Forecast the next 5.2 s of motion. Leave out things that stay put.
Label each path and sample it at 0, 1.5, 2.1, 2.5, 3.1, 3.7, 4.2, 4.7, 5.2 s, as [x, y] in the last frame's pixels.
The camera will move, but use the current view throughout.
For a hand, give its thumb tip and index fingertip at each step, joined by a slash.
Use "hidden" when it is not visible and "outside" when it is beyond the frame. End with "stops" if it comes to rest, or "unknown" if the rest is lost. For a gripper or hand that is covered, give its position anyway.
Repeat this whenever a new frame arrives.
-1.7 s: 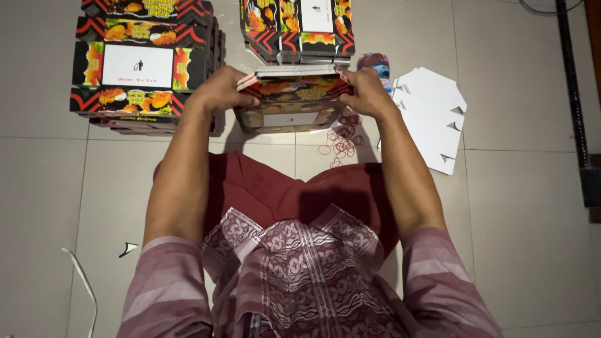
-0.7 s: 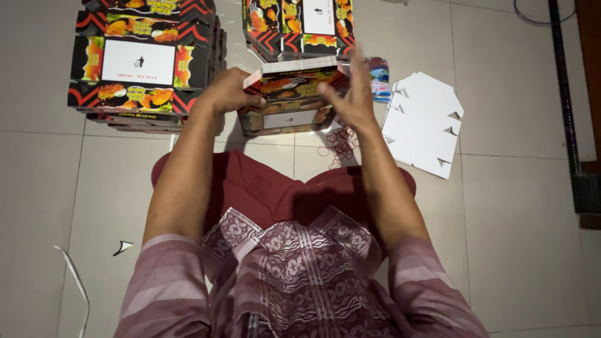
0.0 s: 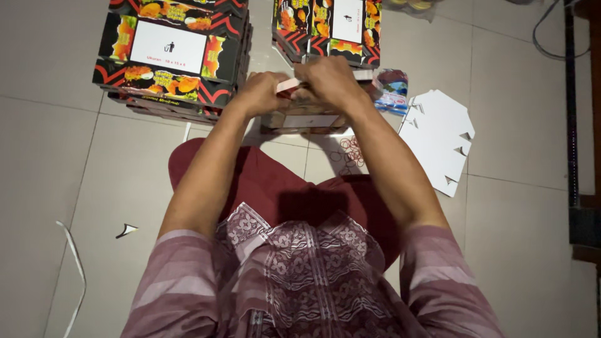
bundle of printed flat box blanks: [310, 101] [295, 104] [293, 104] [293, 104] [295, 107] [293, 105] [294, 105] [322, 78] [318, 74]
left hand: [290, 108]/[289, 80] [308, 94]/[310, 82] [314, 93]/[310, 85] [315, 92]/[312, 85] [329, 95]/[332, 70] [327, 86]/[328, 76] [318, 103]/[310, 96] [295, 61]/[288, 65] [253, 56]/[255, 59]
right hand: [293, 100]/[308, 80] [332, 149]/[331, 148] [350, 114]/[351, 112] [368, 90]/[364, 72] [337, 87]/[345, 73] [344, 84]/[357, 56] [344, 114]/[343, 63] [366, 105]/[372, 74] [385, 73]/[381, 56]

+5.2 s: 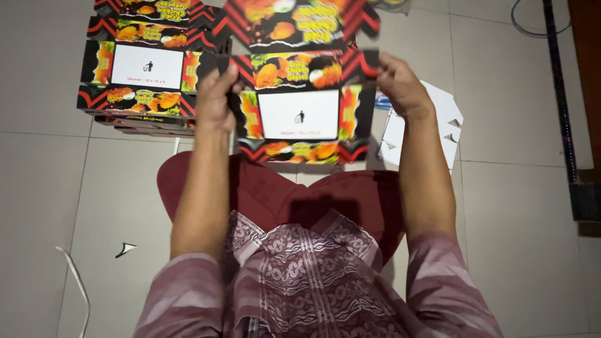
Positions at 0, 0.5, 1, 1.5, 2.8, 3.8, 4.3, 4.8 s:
bundle of printed flat box blanks: [300, 80] [306, 105] [298, 109] [289, 97] [285, 104] [289, 107] [299, 98] [305, 87]
left hand: [234, 68]/[237, 70] [294, 118]/[260, 84] [284, 105]/[290, 103] [284, 102]/[282, 81] [315, 109]/[312, 106] [305, 109]/[300, 100] [283, 77]/[279, 74] [270, 69]/[266, 68]
right hand: [367, 74]/[362, 58] [310, 104]/[326, 95] [372, 84]/[370, 90] [348, 120]/[349, 122] [325, 102]/[329, 95] [336, 114]/[340, 94] [360, 116]/[358, 98] [391, 73]/[397, 60]

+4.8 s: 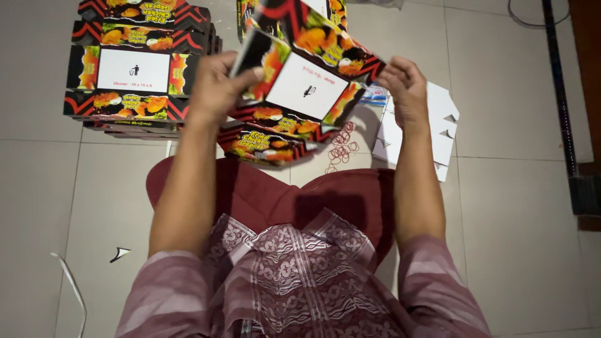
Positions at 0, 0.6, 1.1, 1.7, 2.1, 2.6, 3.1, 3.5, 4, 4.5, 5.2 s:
bundle of printed flat box blanks: [299, 89] [334, 100] [344, 54] [297, 5] stops
bundle of printed flat box blanks: [136, 53] [136, 53] [136, 53] [136, 53] [136, 53] [120, 17] [95, 5] outside [255, 40] [299, 68] [298, 95]
left hand: [263, 71]/[259, 70] [311, 153]/[309, 127] [249, 77]/[259, 75] [240, 32]/[228, 28] [216, 34]/[194, 15] [113, 56]/[84, 56] [114, 58]/[112, 69] [122, 53]/[119, 69] [279, 83]/[262, 64] [319, 89]/[299, 90] [286, 99]/[281, 93]
right hand: [387, 72]/[393, 59] [366, 108]/[358, 107] [412, 81]/[396, 65] [362, 58]/[366, 48] [275, 40]/[274, 38] [216, 70]/[225, 64] [214, 45]/[217, 40] [195, 18]/[197, 5] [319, 80]/[319, 58] [295, 109]/[299, 99] [297, 110]/[308, 92]

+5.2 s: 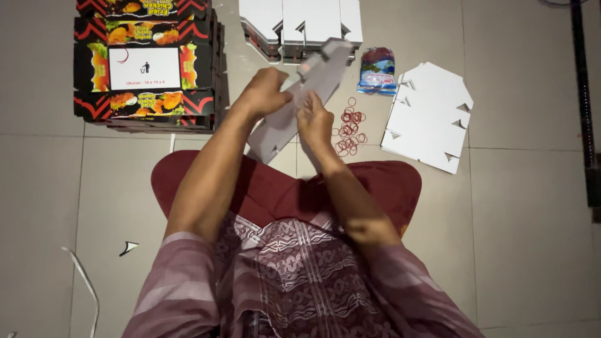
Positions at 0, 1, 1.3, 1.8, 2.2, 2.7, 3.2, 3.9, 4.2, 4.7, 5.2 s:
bundle of printed flat box blanks: [296, 103] [276, 100] [274, 101] [283, 94] [268, 81] [288, 83] [267, 94] [251, 90] [256, 91] [258, 91] [269, 86]
left hand: [287, 98]/[282, 91] [293, 104]/[296, 98] [299, 111]/[300, 104] [285, 95]/[291, 92] [259, 94]/[261, 83] [275, 108]/[251, 92] [297, 98]/[294, 85] [288, 108]/[287, 94] [292, 107]/[289, 90] [289, 109]/[280, 97] [247, 116]/[245, 103]
right hand: [299, 108]/[311, 89] [314, 84]/[312, 83] [332, 68]/[328, 68] [396, 50]/[385, 61] [343, 114]/[335, 113] [323, 85]/[324, 88] [295, 104]/[306, 105] [293, 113]/[289, 110] [295, 114]/[293, 109] [297, 119]/[295, 109] [335, 92]/[330, 85]

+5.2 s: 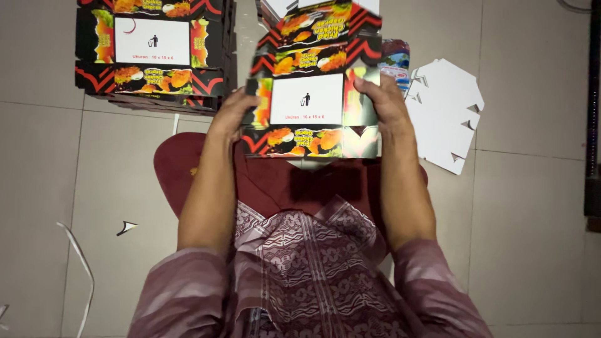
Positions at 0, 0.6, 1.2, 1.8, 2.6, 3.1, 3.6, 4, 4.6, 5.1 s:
bundle of printed flat box blanks: [312, 83] [294, 84] [292, 86] [292, 88] [304, 91] stops
left hand: [258, 101]/[256, 85] [305, 84]/[294, 69] [298, 89]/[292, 74] [304, 92]/[301, 80] [307, 93]/[303, 81] [307, 94]/[301, 79] [307, 95]/[301, 80] stops
right hand: [357, 83]/[351, 74] [304, 102]/[308, 85] [293, 106]/[292, 89] [307, 111]/[304, 99] [308, 115]/[310, 99] [308, 118]/[311, 102] [309, 117]/[313, 106] [311, 115]/[312, 105] [309, 118]/[313, 108] [308, 121]/[313, 108]

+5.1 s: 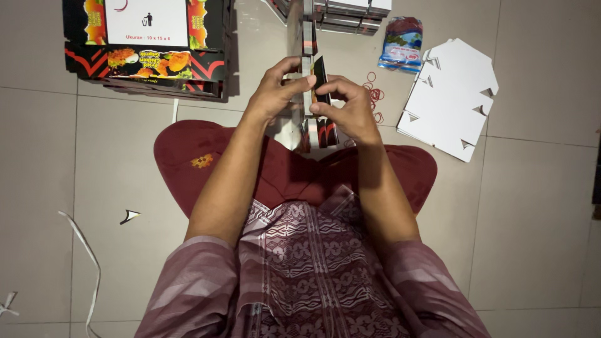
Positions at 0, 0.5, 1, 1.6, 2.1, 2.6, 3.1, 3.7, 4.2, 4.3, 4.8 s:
right hand: [312, 107]/[317, 93] [312, 105]/[316, 93] [313, 106]/[317, 93] [312, 106]/[316, 96] [312, 105]/[317, 95] [314, 105]/[319, 96] [313, 105]/[317, 94] [318, 103]/[317, 91] [316, 102]/[317, 92] [320, 99]/[316, 90] [324, 102]/[318, 89]

